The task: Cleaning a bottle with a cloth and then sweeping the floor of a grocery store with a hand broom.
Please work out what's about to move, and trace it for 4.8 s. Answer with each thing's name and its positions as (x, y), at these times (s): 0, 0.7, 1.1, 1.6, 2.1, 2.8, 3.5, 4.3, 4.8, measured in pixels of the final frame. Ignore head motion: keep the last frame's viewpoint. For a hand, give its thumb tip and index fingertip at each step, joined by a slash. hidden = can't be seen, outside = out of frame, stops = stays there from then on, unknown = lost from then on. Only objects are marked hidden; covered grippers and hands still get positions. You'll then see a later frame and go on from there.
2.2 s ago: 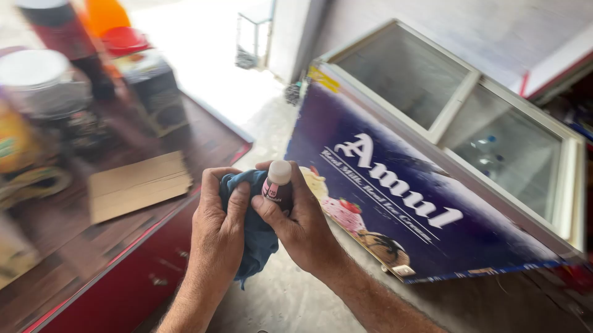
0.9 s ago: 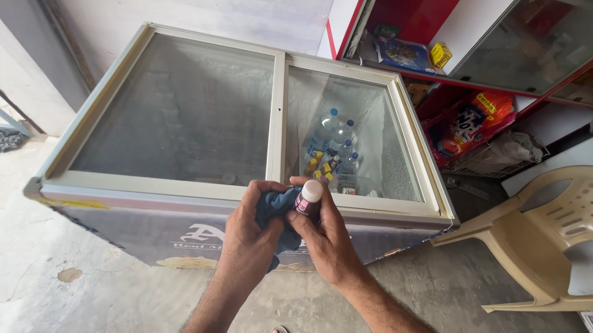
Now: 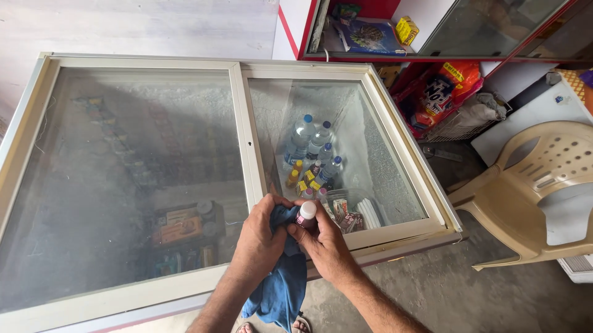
small dark bottle with white cap and pink label: (305, 216) (335, 210) (364, 206) (368, 194) (366, 167) (386, 152) (408, 150) (439, 142) (443, 143)
blue cloth: (280, 277) (296, 270) (314, 268) (313, 264) (272, 217) stops
left hand: (283, 227)/(284, 205) (315, 222)/(319, 200) (334, 210)/(344, 193) (336, 189)/(346, 174) (342, 179)/(343, 162) (366, 153)/(371, 149) (384, 155)/(391, 147) (420, 153)/(423, 147) (420, 151)/(416, 146)
right hand: (290, 226)/(292, 205) (329, 215)/(323, 197) (360, 208)/(359, 189) (367, 191)/(368, 177) (364, 169)/(366, 156) (385, 160)/(385, 144) (408, 155)/(405, 143) (437, 145)/(436, 134) (439, 141)/(442, 132)

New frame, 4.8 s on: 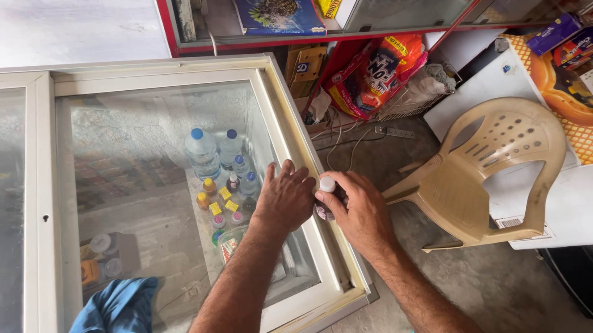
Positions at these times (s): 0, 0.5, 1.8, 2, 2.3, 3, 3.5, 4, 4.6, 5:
small dark bottle with white cap and pink label: (325, 197) (257, 186) (224, 166) (221, 170) (210, 181) (196, 207) (188, 214) stops
sliding glass freezer lid: (174, 202) (112, 215) (114, 192) (115, 195) (105, 204) (95, 206) stops
left hand: (309, 195)/(307, 186) (252, 200)/(228, 210) (212, 189)/(211, 189) (208, 193)/(207, 192) (186, 203)/(182, 202) (157, 227)/(148, 223) (188, 262)/(180, 255) (193, 248)/(183, 245) (196, 241)/(183, 238) (195, 236)/(179, 233)
right hand: (318, 195)/(325, 179) (255, 186)/(261, 167) (226, 172)/(227, 160) (223, 176)/(223, 164) (217, 184)/(216, 173) (203, 210)/(204, 199) (195, 217)/(194, 208) (195, 217)/(193, 206) (204, 215)/(201, 209) (201, 216)/(198, 209)

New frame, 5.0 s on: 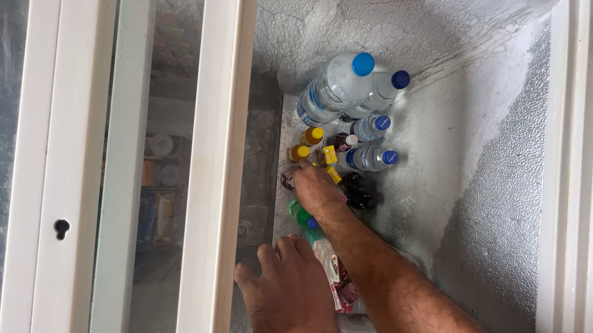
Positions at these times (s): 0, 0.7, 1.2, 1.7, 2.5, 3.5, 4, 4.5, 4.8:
sliding glass freezer lid: (171, 171) (171, 171) (171, 171) (171, 171) (162, 201) (238, 232) (328, 216) (329, 213) (322, 215)
left hand: (314, 271)/(285, 244) (313, 290)/(290, 235) (311, 282)/(287, 222) (301, 281)/(293, 217) (318, 324)/(331, 252) (533, 293)/(520, 244) outside outside outside
right hand: (299, 189)/(297, 176) (294, 192)/(302, 172) (292, 193)/(307, 164) (309, 215)/(320, 182) (332, 332)/(342, 269) outside/(559, 295) outside outside outside

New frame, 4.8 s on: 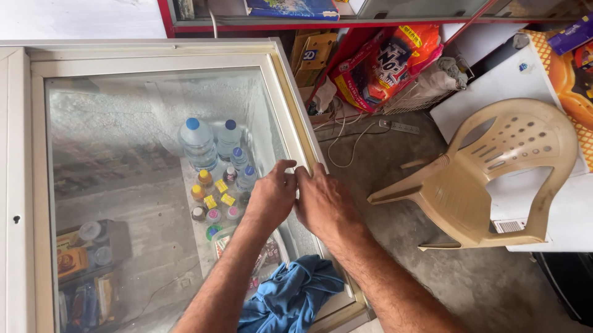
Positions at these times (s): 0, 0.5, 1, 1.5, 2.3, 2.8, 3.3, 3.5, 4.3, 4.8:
blue cloth: (291, 294) (291, 294) (242, 330) (248, 330) (272, 310) (264, 311) (257, 319) (249, 330) outside outside
left hand: (292, 176)/(291, 163) (287, 232)/(290, 211) (270, 267)/(261, 228) (210, 268)/(197, 229) (250, 240)/(232, 223) (230, 236)/(229, 214) (214, 231)/(208, 213) (209, 239)/(184, 217) (149, 332)/(116, 314) outside
right hand: (297, 201)/(304, 180) (292, 282)/(302, 226) (273, 236)/(283, 225) (250, 294)/(249, 252) (274, 242)/(253, 219) (271, 237)/(250, 212) (247, 235)/(239, 216) (220, 263)/(216, 247) outside/(114, 324) outside

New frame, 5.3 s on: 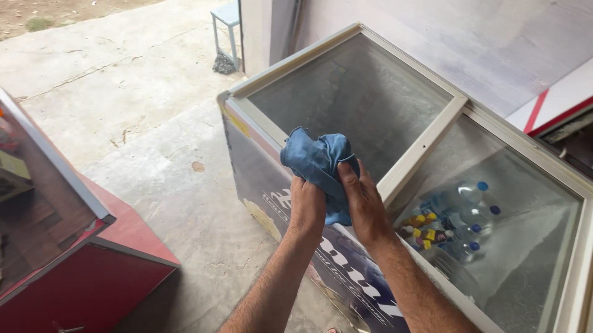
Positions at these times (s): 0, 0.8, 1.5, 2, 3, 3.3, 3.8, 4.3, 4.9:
blue cloth: (321, 168) (186, 125) (158, 79) (147, 84) outside outside outside outside outside
left hand: (317, 160)/(322, 159) (175, 114)/(200, 117) (154, 60)/(146, 80) (131, 63)/(151, 79) outside/(80, 317) outside outside outside unknown
right hand: (347, 164)/(336, 158) (203, 122)/(203, 119) (163, 75)/(162, 74) (143, 61)/(151, 69) outside/(58, 325) outside outside outside outside

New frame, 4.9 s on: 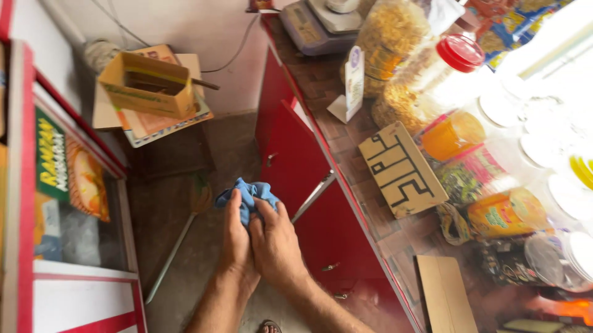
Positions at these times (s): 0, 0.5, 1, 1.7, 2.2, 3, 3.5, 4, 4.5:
blue cloth: (248, 199) (403, 202) (415, 233) hidden hidden hidden hidden hidden hidden
hand broom with pale handle: (188, 226) (188, 226) (188, 226) (188, 226) (188, 226) (188, 224) (197, 217) (211, 209) (194, 209)
left hand: (233, 192)/(267, 196) (362, 220)/(377, 224) (273, 229)/(281, 225) (175, 259)/(176, 253) (172, 255)/(169, 252) (171, 266)/(163, 267) (205, 257)/(201, 260) (217, 241)/(222, 237) (204, 223)/(211, 218)
right hand: (256, 218)/(257, 201) (405, 216)/(410, 199) (310, 220)/(310, 207) (193, 248)/(193, 229) (183, 252)/(182, 238) (179, 253)/(178, 241) (191, 255)/(197, 245) (215, 236)/(222, 230) (207, 223)/(202, 220)

